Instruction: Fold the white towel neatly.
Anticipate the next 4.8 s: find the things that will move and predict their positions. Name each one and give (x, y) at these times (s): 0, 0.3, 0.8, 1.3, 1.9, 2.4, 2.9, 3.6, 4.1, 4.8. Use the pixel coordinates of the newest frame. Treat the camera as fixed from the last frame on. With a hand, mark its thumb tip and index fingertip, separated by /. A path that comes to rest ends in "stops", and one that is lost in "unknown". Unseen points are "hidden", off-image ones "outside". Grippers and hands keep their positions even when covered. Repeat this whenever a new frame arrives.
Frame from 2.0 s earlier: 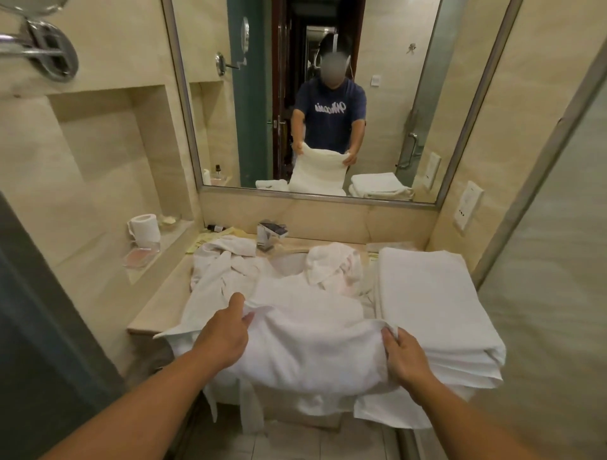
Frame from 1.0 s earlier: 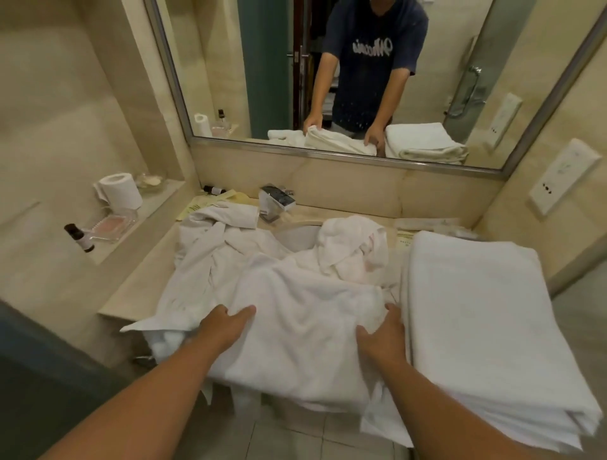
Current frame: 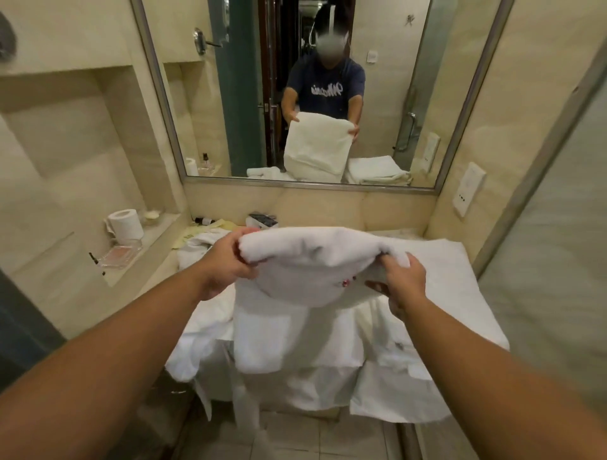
white towel with red flower logo: (308, 285) (306, 275) (304, 184) (308, 294) (301, 335) (292, 331) (286, 323) (297, 291) (333, 245) (441, 290)
left hand: (254, 278)/(261, 235) (258, 203)/(246, 186) (249, 142)/(237, 130) (235, 277)/(232, 268) (234, 311)/(228, 302) (243, 279)/(240, 284) (255, 303)/(230, 312) (259, 260)/(278, 246) (289, 184)/(294, 175) (417, 235)/(398, 240)
right hand: (379, 254)/(380, 250) (375, 200)/(386, 190) (371, 142)/(374, 136) (369, 286)/(370, 281) (360, 313)/(372, 311) (342, 287)/(348, 290) (307, 306)/(316, 281) (306, 267)/(290, 247) (340, 206)/(334, 204) (464, 224)/(478, 224)

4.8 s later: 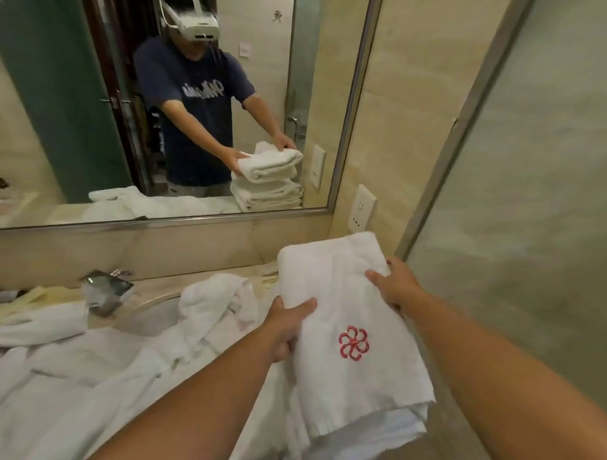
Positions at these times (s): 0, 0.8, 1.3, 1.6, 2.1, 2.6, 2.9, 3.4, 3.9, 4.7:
white towel with red flower logo: (351, 332) (334, 323) (349, 328) stops
white towel with pink stain: (161, 356) (161, 356) (161, 356) (161, 356) (136, 401) (159, 405) outside (16, 407) (78, 373) (63, 299)
left hand: (320, 296)/(299, 296) (338, 321)/(319, 294) (272, 359)/(264, 343) (129, 394)/(93, 375) (125, 390)/(116, 392) (156, 435)/(159, 409) (67, 438)/(96, 387) outside (79, 262)/(51, 209) outside
right hand: (367, 269)/(378, 263) (341, 313)/(342, 289) (290, 325)/(301, 309) (219, 415)/(225, 410) (219, 395)/(231, 384) (191, 410)/(214, 358) (182, 357)/(182, 354) (182, 300)/(185, 296) (165, 206)/(170, 222) (117, 321)/(142, 271)

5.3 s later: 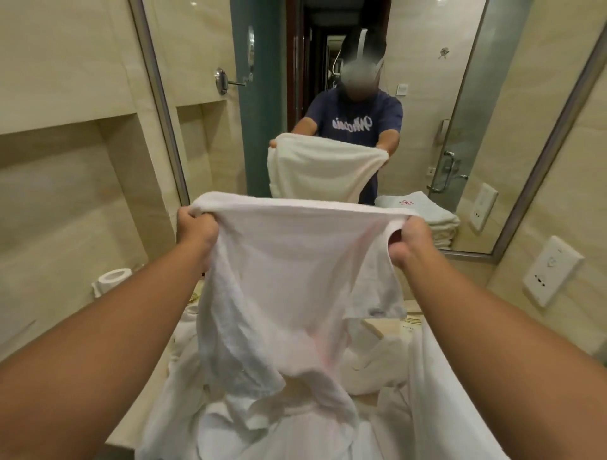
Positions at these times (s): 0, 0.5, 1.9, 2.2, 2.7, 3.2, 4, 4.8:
white towel with pink stain: (289, 304) (306, 286) (310, 334) (307, 324) (306, 326) (305, 347) (307, 332) (306, 327)
left hand: (208, 211)/(205, 205) (229, 214)/(221, 192) (273, 312)/(276, 276) (251, 300)/(241, 304) (293, 249)/(308, 255) (281, 241)/(291, 243) (275, 259)/(286, 260) (301, 238)/(317, 256)
right hand: (388, 221)/(378, 214) (434, 132)/(419, 137) (360, 258)/(357, 249) (370, 211)/(372, 189) (317, 247)/(319, 227) (277, 286)/(290, 286) (316, 270)/(320, 257) (308, 254)/(310, 264)

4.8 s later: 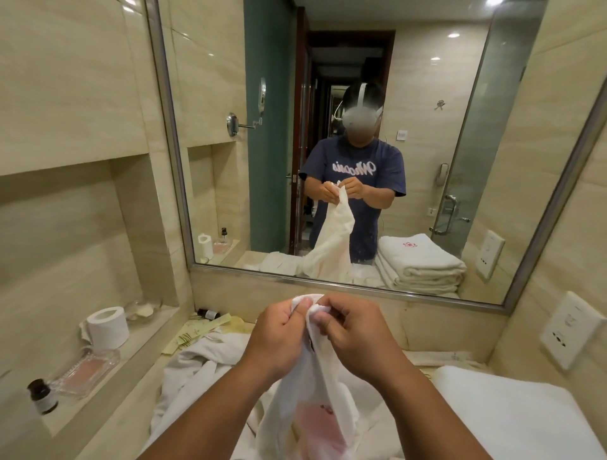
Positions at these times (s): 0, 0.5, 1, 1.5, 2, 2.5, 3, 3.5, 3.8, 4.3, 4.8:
white towel with pink stain: (311, 398) (312, 398) (304, 381) (276, 360) (279, 364) (265, 373) (275, 381) (288, 358) (286, 357) (286, 365) (285, 356)
left hand: (307, 292)/(324, 311) (327, 315)/(334, 299) (275, 276)/(291, 277) (225, 214)/(230, 212) (200, 208)/(215, 200) (204, 223)/(214, 221) (208, 248)/(210, 241) (178, 271)/(177, 270) (168, 268)/(159, 282) (169, 271)/(158, 277) (152, 273)/(159, 273)
right hand: (314, 310)/(316, 322) (312, 303)/(314, 309) (303, 361)/(311, 345) (342, 413)/(356, 388) (397, 369)/(411, 394) (387, 425)/(382, 420) (394, 374)/(390, 382) (433, 334)/(441, 317) (439, 337)/(437, 322) (433, 333)/(434, 322) (436, 319)/(435, 319)

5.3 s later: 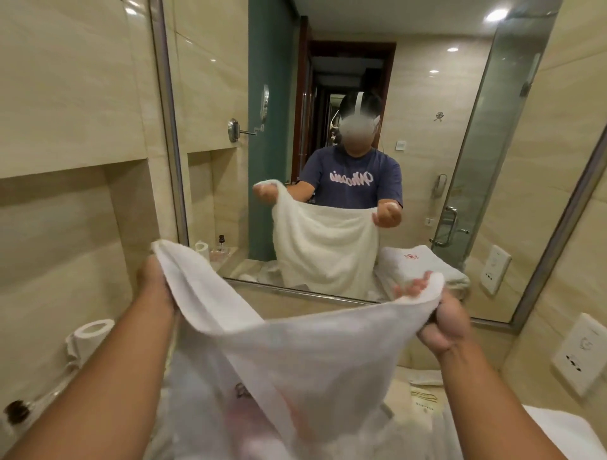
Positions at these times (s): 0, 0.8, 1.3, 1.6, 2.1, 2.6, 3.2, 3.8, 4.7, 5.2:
white towel with pink stain: (289, 375) (305, 376) (301, 377) (301, 381) (334, 378) (343, 381) (342, 380) (337, 376) (337, 381) (343, 378)
left hand: (192, 263)/(204, 270) (334, 276)/(338, 268) (330, 278)/(320, 270) (327, 268)/(313, 277) (321, 361)/(315, 327) (325, 376)/(323, 357) (311, 372)/(302, 370) (287, 369)/(291, 340) (267, 378)/(279, 358) (271, 348)/(292, 344)
right hand: (415, 272)/(421, 277) (335, 267)/(315, 264) (316, 276)/(309, 258) (326, 271)/(312, 269) (366, 253)/(354, 258) (386, 258)/(372, 256) (405, 259)/(394, 256) (397, 269)/(381, 271) (396, 277)/(381, 277) (413, 278)/(402, 276)

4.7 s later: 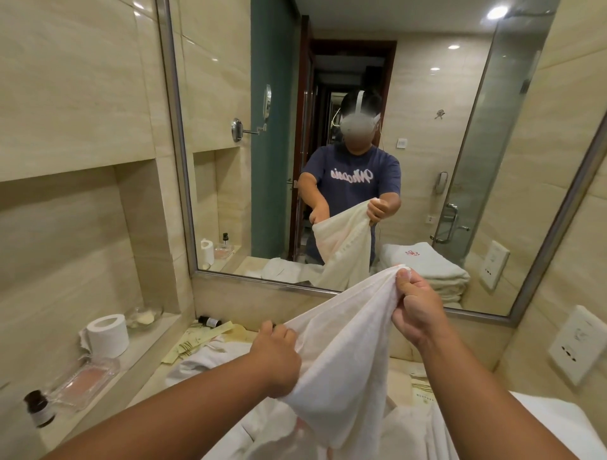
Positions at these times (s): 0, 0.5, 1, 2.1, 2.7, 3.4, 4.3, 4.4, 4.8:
white towel with pink stain: (341, 370) (347, 366) (344, 369) (343, 370) (344, 368) (365, 389) hidden hidden hidden
left hand: (274, 367)/(285, 349) (278, 339)/(298, 335) (286, 329)/(274, 337) (264, 355)/(270, 361) (292, 342)/(262, 336) (276, 298)/(284, 309) unknown
right hand: (397, 271)/(383, 271) (414, 272)/(403, 270) (418, 275)/(407, 280) (400, 273)/(391, 275) (423, 269)/(411, 272) (461, 266)/(444, 271) unknown

